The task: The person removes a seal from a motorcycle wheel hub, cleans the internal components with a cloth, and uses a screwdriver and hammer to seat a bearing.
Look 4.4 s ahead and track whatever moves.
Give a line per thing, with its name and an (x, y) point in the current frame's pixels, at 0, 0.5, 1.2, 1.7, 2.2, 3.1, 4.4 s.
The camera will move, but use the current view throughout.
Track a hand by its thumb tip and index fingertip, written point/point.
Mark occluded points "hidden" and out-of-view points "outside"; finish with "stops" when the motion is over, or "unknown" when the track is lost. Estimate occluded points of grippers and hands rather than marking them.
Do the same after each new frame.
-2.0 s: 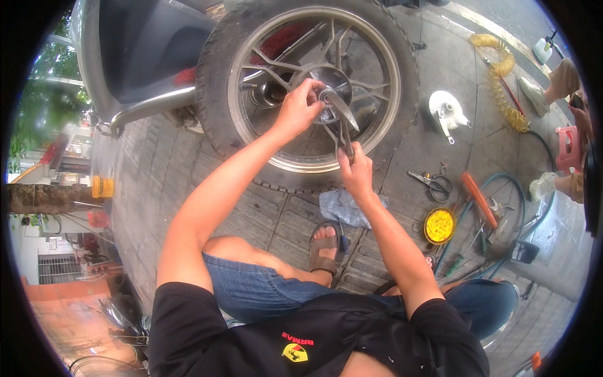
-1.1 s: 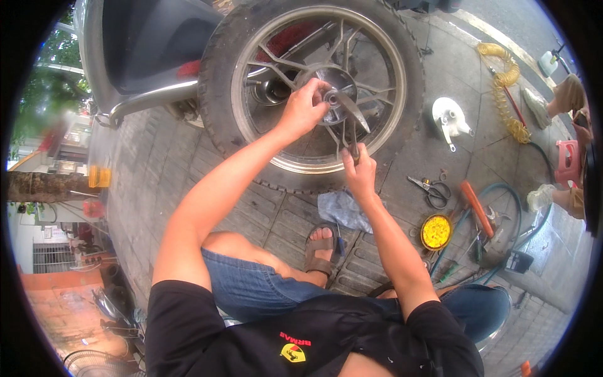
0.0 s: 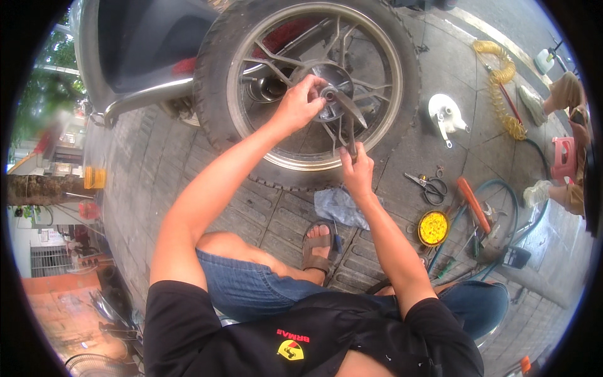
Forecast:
metal pick hammer with dark grip: (349, 139) (346, 141) (341, 138) (347, 142) (368, 172) (362, 169) (363, 167)
small steel bearing: (328, 93) (325, 95) (327, 92) (326, 95) (326, 113) hidden (334, 127)
left hand: (322, 102)/(323, 86) (322, 101)/(322, 86) (317, 104)/(324, 86) (323, 101)/(321, 86) (328, 121)/(334, 107) (332, 130)/(325, 126) (344, 169)/(347, 152)
right hand: (341, 148)/(348, 149) (339, 150)/(346, 149) (334, 149)/(342, 149) (340, 150)/(346, 151) (359, 167)/(361, 170) (349, 168)/(357, 167) (351, 165)/(356, 164)

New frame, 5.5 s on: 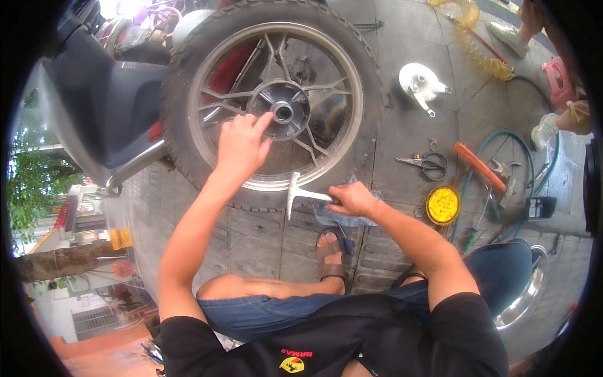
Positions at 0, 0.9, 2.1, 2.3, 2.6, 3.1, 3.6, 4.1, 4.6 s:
metal pick hammer with dark grip: (328, 198) (322, 191) (361, 224) stops
small blue-handled screwdriver: (347, 242) (347, 242) (347, 242) (347, 242) (340, 222) (323, 176) (298, 111) stops
short metal punch: hidden hidden (374, 195) (402, 157) (402, 158) (402, 160) (401, 162) hidden hidden
left hand: (266, 142)/(267, 114) (253, 181)/(252, 160) (295, 139)/(287, 111) (284, 135)/(280, 113) (290, 135)/(287, 109) (286, 140)/(281, 115) (299, 153)/(279, 118) (297, 153)/(272, 123) (292, 157)/(270, 125)
right hand: (329, 208)/(334, 197) (310, 188)/(314, 194) (385, 202)/(387, 196) (400, 165)/(405, 161) (349, 244)/(351, 236) (352, 227)/(354, 219) (309, 112)/(307, 106) (301, 112)/(296, 110) (300, 115)/(296, 114)

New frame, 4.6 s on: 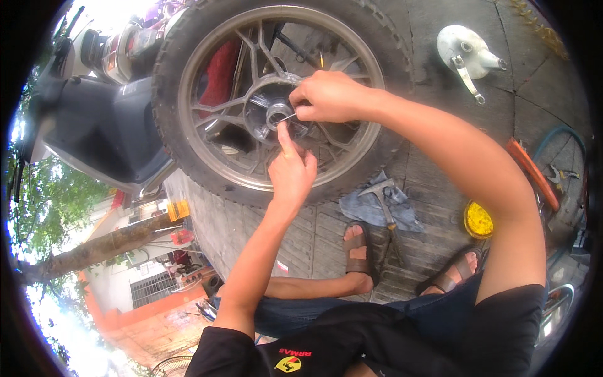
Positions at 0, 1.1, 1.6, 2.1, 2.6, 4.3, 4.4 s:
left hand: (309, 154)/(279, 123) (310, 156)/(280, 124) (307, 156)/(280, 124) (305, 156)/(278, 125) (309, 158)/(282, 126) (276, 133)/(267, 123) (276, 133)/(267, 123)

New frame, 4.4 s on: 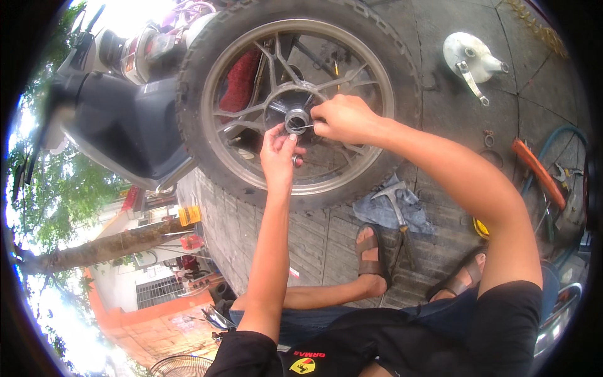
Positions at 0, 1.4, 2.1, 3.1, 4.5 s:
small steel bearing: (297, 160) (295, 178) (293, 184) (308, 162) hidden
small blue-handled screwdriver: (312, 125) (335, 144) (337, 145) hidden (391, 167)
left hand: (294, 135)/(285, 126) (285, 155)/(296, 144) (286, 163)/(296, 153) (298, 147)/(309, 129) (337, 173)/(346, 161)
right hand: (320, 127)/(322, 124) (321, 130)/(308, 113) (318, 129)/(304, 114) (419, 145)/(419, 141) (395, 159)/(399, 158)

